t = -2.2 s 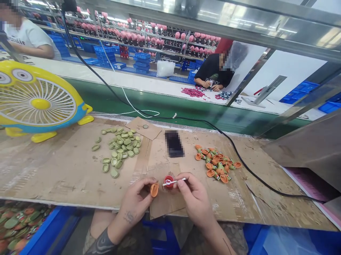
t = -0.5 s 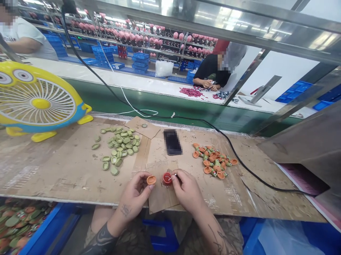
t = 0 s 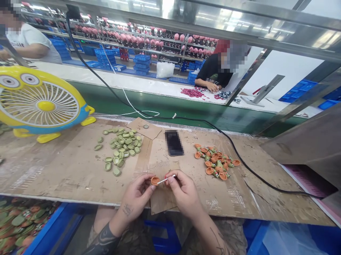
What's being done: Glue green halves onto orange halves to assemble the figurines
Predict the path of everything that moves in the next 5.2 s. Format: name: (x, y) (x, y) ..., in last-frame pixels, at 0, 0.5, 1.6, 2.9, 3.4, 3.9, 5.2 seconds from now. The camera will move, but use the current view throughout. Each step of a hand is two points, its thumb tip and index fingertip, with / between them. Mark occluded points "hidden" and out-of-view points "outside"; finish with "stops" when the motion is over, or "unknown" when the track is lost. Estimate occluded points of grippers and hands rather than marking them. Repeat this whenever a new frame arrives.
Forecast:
orange figurine half: (155, 181) (152, 178) (153, 184) (150, 184) (150, 186) (149, 184) (114, 228)
white glue swab: (166, 179) (175, 176) (165, 179) (163, 177) (162, 176) (171, 174) (171, 174)
left hand: (154, 184)/(155, 177) (152, 181)/(154, 170) (153, 186)/(156, 180) (152, 185)/(152, 181) (150, 186)/(151, 183) (151, 188)/(149, 181) (116, 233)/(116, 219)
right hand: (169, 177)/(166, 180) (177, 174)/(173, 178) (168, 177)/(165, 181) (166, 174)/(164, 177) (166, 174)/(164, 176) (183, 165)/(184, 155) (120, 178)/(113, 171)

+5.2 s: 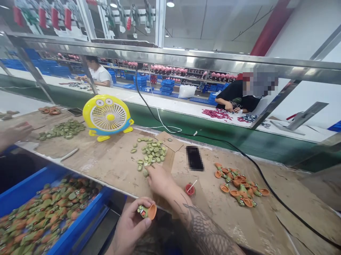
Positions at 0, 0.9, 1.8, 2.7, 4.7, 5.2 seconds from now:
orange figurine half: (148, 212) (189, 213) (198, 220) (197, 221) (189, 212) (187, 212)
green figurine half: hidden (226, 218) (231, 227) (221, 222) (193, 220) (190, 220)
left hand: (150, 215)/(149, 206) (191, 222)/(188, 211) (203, 226)/(199, 216) (202, 227)/(197, 216) (199, 225)/(190, 203) (198, 228)/(187, 193)
right hand: (151, 177)/(146, 169) (235, 222)/(218, 211) (227, 225)/(226, 224) (222, 228)/(213, 210) outside/(254, 231) unknown

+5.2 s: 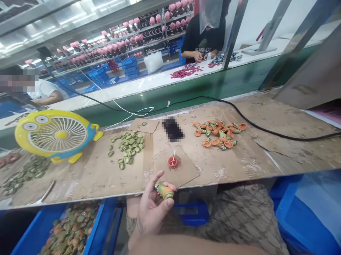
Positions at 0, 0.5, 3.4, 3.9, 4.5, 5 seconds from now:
orange figurine half: (164, 191) (160, 183) hidden hidden hidden hidden
green figurine half: (168, 196) (165, 187) hidden hidden hidden hidden
orange figurine half: hidden hidden (194, 151) (164, 173) (159, 168) (160, 170)
left hand: (175, 200)/(163, 171) (167, 194)/(162, 180) (153, 187)/(151, 180) (163, 177)/(162, 168) (161, 170)/(158, 163) (162, 170)/(160, 166)

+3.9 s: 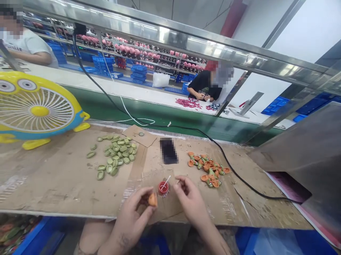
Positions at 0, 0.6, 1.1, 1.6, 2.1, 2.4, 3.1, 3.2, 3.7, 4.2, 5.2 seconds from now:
white glue swab: (166, 183) (165, 184) (171, 183) (160, 192) (161, 191) (163, 189) (170, 185) (169, 185) (163, 188) (167, 186) (163, 187)
orange figurine half: (153, 200) (147, 191) (150, 194) (151, 196) (151, 196) (152, 195) (151, 189) (152, 190) (153, 193) (147, 185) (148, 192)
left hand: (150, 204)/(153, 193) (149, 194)/(148, 185) (151, 195)/(151, 190) (152, 196)/(152, 192) (152, 196)/(154, 192) (151, 197)/(155, 190) (150, 192)/(150, 186) (150, 192)/(151, 186) (151, 194)/(154, 187) (150, 190)/(151, 177) (150, 196)/(153, 187)
right hand: (172, 185)/(171, 182) (165, 183)/(162, 187) (174, 179)/(172, 183) (163, 187)/(160, 191) (165, 186)/(161, 191) (167, 183)/(164, 190) (172, 183)/(168, 187) (173, 182)/(169, 186) (168, 186)/(163, 190) (168, 186)/(164, 188) (166, 183)/(162, 188)

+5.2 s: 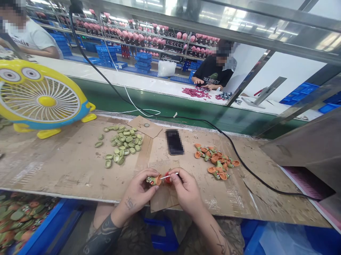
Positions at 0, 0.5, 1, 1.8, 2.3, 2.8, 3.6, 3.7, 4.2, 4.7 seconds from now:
orange figurine half: (154, 181) (154, 178) (151, 177) (151, 178) (146, 176) (102, 220) (158, 212) (167, 212) (165, 214) (175, 216)
green figurine half: hidden hidden hidden hidden hidden hidden (210, 207) (205, 207) (202, 193) (187, 214)
left hand: (156, 184)/(159, 177) (157, 181)/(154, 174) (155, 181)/(153, 175) (152, 179)/(153, 179) (147, 179)/(147, 177) (101, 223)/(105, 214) (161, 216)/(158, 205) (169, 219)/(167, 208) (168, 220)/(166, 210) (181, 223)/(180, 214)
right hand: (172, 173)/(168, 178) (176, 173)/(173, 177) (176, 171)/(172, 175) (167, 170)/(164, 174) (173, 169)/(175, 158) (117, 167)/(119, 160) (209, 206)/(206, 199) (206, 204)/(201, 201) (203, 195)/(198, 187) (190, 226)/(186, 209)

